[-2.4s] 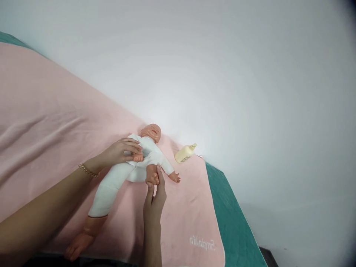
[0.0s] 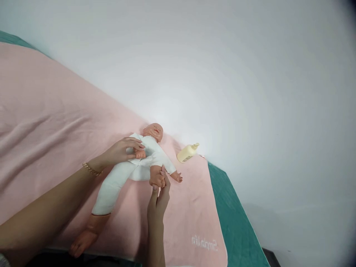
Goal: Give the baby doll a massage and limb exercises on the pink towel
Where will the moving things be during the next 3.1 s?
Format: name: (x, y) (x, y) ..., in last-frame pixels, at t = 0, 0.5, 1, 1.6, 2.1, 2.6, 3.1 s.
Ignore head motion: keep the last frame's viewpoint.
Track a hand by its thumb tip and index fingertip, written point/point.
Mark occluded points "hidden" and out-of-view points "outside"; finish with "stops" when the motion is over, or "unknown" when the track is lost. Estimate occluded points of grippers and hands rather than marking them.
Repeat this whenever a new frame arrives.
left hand: (141, 155)/(142, 152) (108, 123)/(109, 121) (102, 125)/(105, 124) (141, 151)/(141, 147) (140, 148)/(141, 145) (109, 122)/(109, 128) (122, 127)/(118, 123)
right hand: (156, 183)/(161, 170) (137, 228)/(146, 211) (129, 240)/(138, 221) (153, 189)/(161, 175) (154, 185)/(161, 171) (128, 242)/(133, 224) (128, 240)/(137, 222)

